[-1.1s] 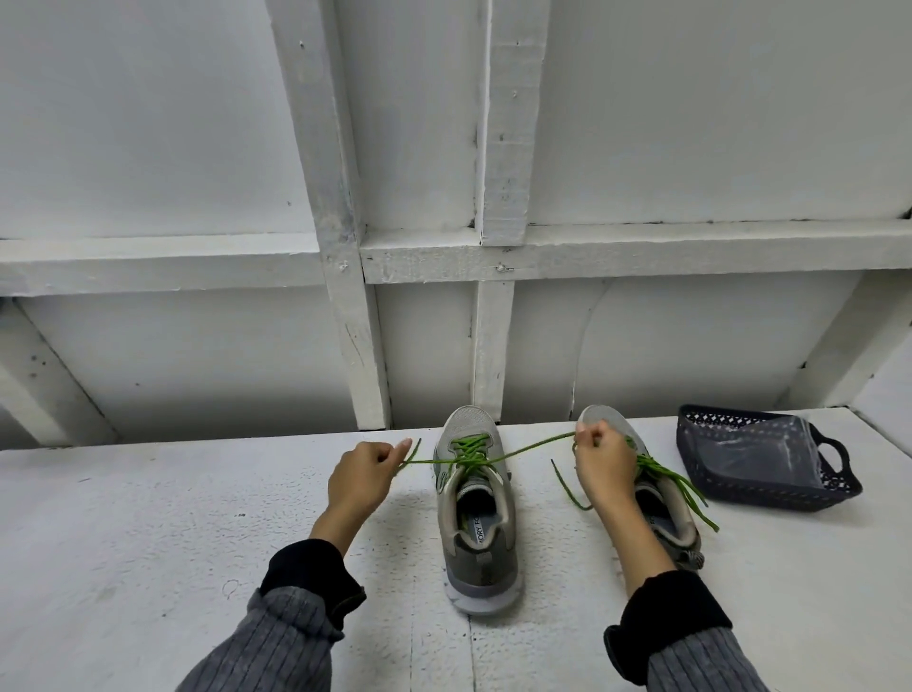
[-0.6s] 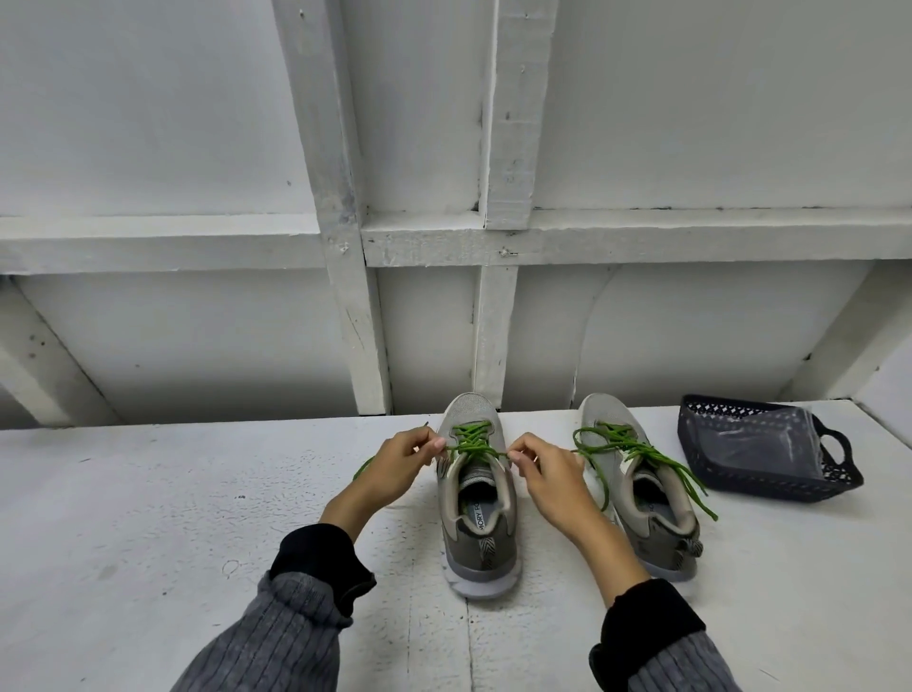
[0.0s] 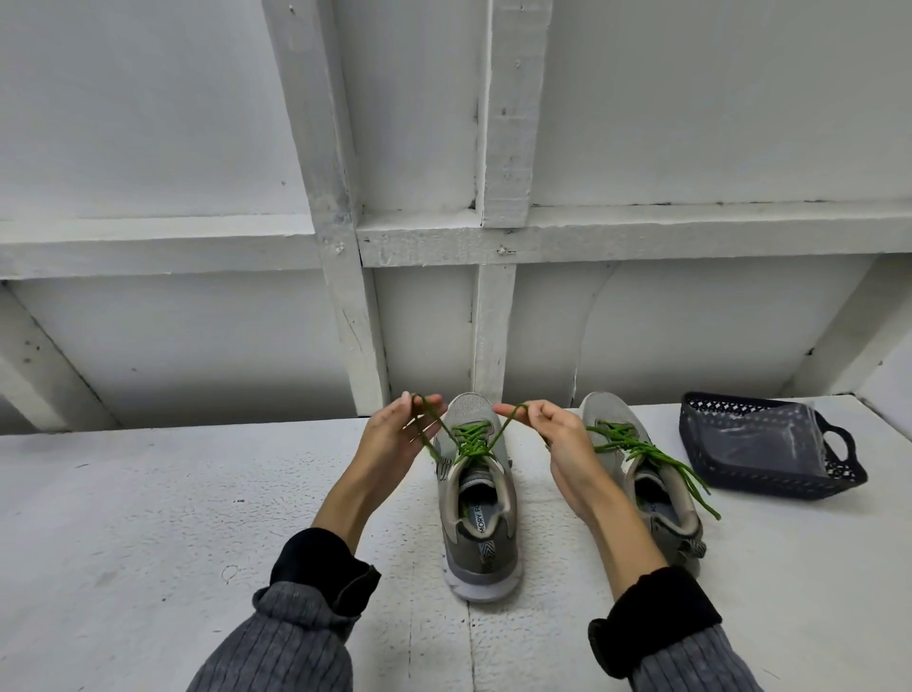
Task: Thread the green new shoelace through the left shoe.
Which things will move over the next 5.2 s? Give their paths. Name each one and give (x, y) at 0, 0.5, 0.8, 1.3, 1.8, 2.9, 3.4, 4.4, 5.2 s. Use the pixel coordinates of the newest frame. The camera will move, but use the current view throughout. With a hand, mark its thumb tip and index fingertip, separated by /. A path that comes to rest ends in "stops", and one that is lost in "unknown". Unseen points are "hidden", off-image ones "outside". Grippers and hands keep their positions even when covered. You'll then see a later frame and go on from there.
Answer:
left hand: (411, 393)/(426, 407) (444, 393)/(457, 408) (447, 396)/(460, 405) (443, 386)/(452, 403) (448, 389)/(460, 390) (470, 424)/(473, 422) (488, 431)/(481, 431) (460, 424)/(471, 422) (406, 427)/(411, 430)
right hand: (526, 405)/(518, 422) (499, 424)/(497, 429) (517, 453)/(519, 457) (522, 391)/(513, 402) (513, 395)/(505, 396) (495, 429)/(491, 421) (496, 421)/(486, 418) (483, 428)/(473, 416) (540, 422)/(538, 427)

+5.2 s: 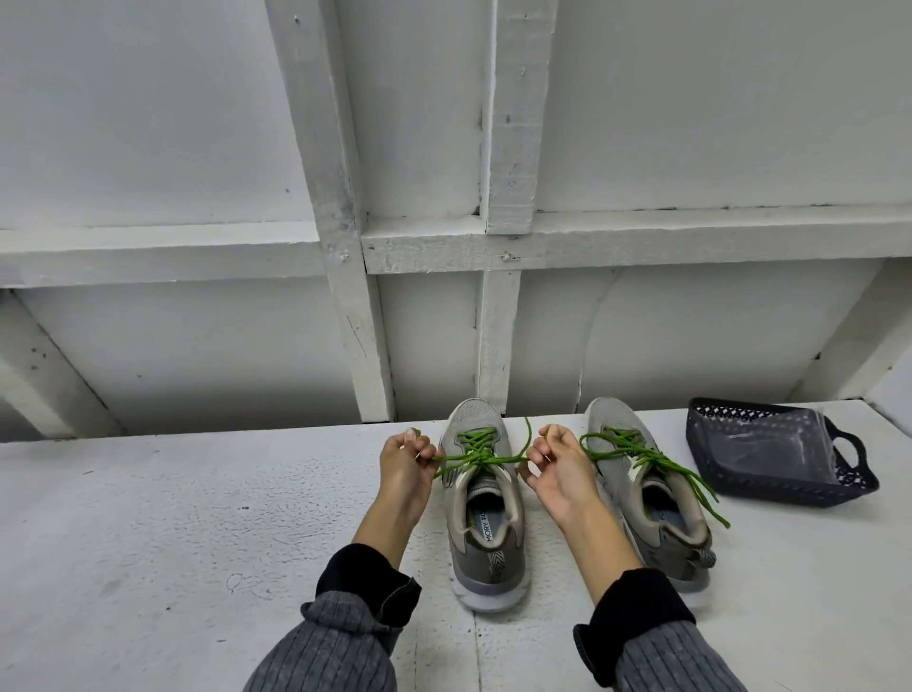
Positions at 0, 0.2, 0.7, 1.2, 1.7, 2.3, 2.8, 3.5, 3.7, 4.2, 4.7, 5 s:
green shoelace: (479, 454) (477, 456) (480, 455) (480, 455) (481, 462) (476, 458) (477, 458) hidden hidden hidden outside outside
gray sneaker: (486, 509) (486, 509) (486, 509) (486, 509) (485, 500) (484, 501) (485, 501) outside hidden hidden outside outside
gray sneaker: (653, 495) (653, 495) (653, 495) (653, 495) (653, 496) (563, 495) (566, 501) outside hidden hidden outside outside
left hand: (411, 435)/(416, 438) (407, 437)/(413, 441) (425, 444)/(437, 435) (441, 443)/(458, 429) (506, 502)/(495, 520) (529, 537)/(509, 546) (519, 544)/(510, 548) outside unknown
right hand: (545, 429)/(543, 435) (543, 438)/(541, 440) (540, 448)/(526, 447) (543, 459)/(536, 448) (642, 533)/(641, 505) (563, 545)/(559, 518) (557, 538)/(559, 525) outside unknown

